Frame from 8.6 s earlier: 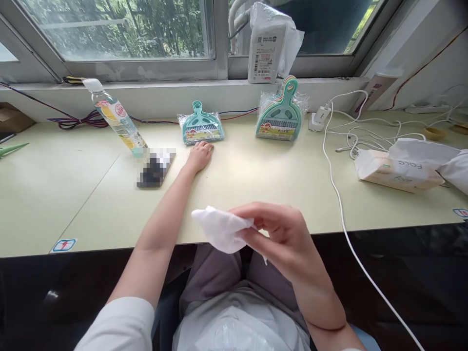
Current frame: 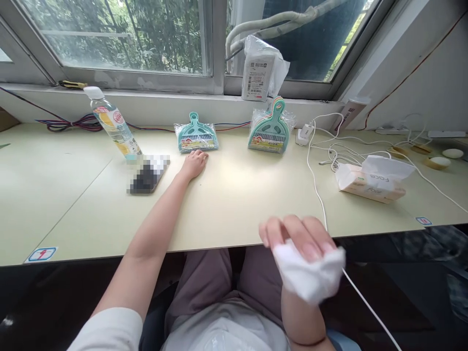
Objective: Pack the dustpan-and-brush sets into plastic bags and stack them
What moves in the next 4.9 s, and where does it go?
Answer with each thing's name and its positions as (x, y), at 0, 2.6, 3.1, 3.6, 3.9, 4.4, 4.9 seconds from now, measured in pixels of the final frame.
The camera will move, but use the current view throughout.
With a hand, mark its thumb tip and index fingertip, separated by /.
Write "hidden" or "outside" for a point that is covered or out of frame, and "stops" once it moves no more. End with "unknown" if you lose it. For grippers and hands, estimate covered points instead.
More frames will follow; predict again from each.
white tissue: hidden hidden hidden (332, 245) (293, 182) hidden hidden

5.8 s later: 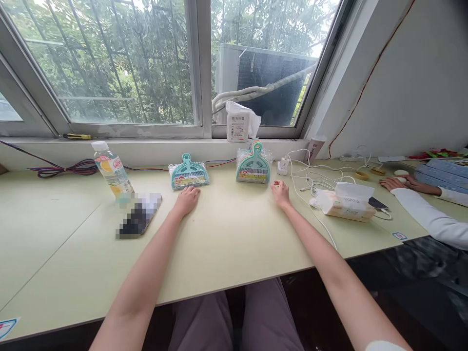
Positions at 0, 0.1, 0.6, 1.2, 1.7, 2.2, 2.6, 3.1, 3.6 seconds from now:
teal dustpan: (253, 168) (253, 168) (253, 169) (254, 172) (218, 198) (220, 200) (211, 189) (225, 191) (228, 192)
teal hand brush: (254, 165) (254, 165) (254, 166) (254, 169) (217, 193) (218, 196) (209, 186) (222, 189) (225, 191)
clear plastic bag: (254, 166) (254, 166) (254, 167) (254, 170) (218, 195) (220, 199) (212, 191) (223, 189) (217, 183)
colorful paper label card: (252, 176) (252, 176) (252, 178) (252, 181) (221, 207) (223, 210) (219, 200) (237, 195) (239, 195)
left hand: (196, 195)/(201, 191) (195, 195)/(200, 191) (195, 195)/(201, 191) (194, 195)/(199, 192) (187, 177)/(204, 179) (211, 200)/(210, 199) (202, 191)/(200, 187) (213, 200)/(217, 194) (206, 191)/(208, 190)
right hand: (272, 185)/(274, 184) (266, 180)/(269, 180) (268, 178)/(272, 178) (267, 182)/(266, 180) (235, 195)/(231, 195) (236, 194)/(233, 189) (224, 203)/(226, 208) (236, 189)/(238, 191) (238, 188)/(241, 184)

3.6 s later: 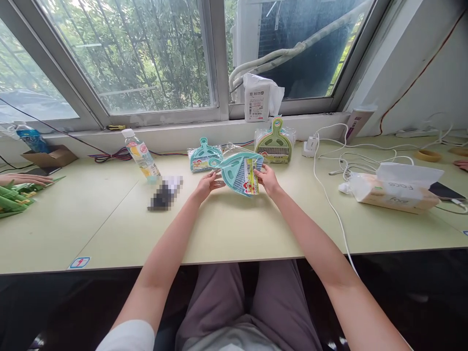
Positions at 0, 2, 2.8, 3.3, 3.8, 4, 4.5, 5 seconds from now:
teal dustpan: (241, 174) (243, 187) (244, 198) (231, 191) stops
teal hand brush: (238, 173) (241, 185) (246, 192) (271, 193) stops
clear plastic bag: (229, 165) (199, 183) (182, 180) stops
colorful paper label card: (251, 176) (293, 175) (307, 185) stops
left hand: (220, 173)/(223, 172) (229, 174)/(231, 179) (235, 176)/(239, 183) (220, 179)/(222, 182) (215, 175)/(219, 179) (210, 176)/(213, 181) (211, 177)/(211, 184) (214, 178)/(211, 185)
right hand: (252, 170)/(256, 166) (287, 163)/(288, 165) (248, 172)/(248, 184) (271, 171)/(273, 179) (281, 164)/(280, 172) (293, 162)/(289, 170) (329, 171)/(323, 169) unknown

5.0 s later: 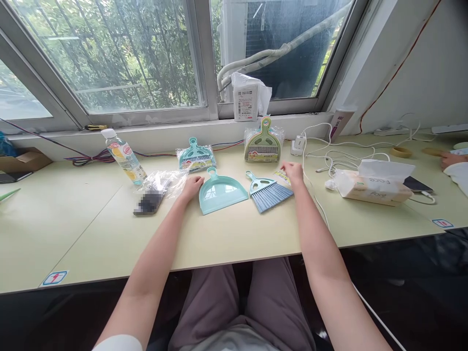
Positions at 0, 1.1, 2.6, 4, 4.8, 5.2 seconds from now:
teal dustpan: (222, 193) (233, 188) (245, 193) (241, 198) (222, 178) (230, 182)
teal hand brush: (267, 192) (251, 190) (244, 196) (237, 196) (219, 177) (226, 180)
colorful paper label card: (284, 176) (284, 176) (284, 176) (284, 176) (269, 194) (267, 196)
left hand: (204, 179)/(201, 186) (221, 184)/(214, 193) (217, 187)/(224, 189) (232, 186)/(231, 175) (217, 182)/(213, 170) (221, 187)/(218, 172)

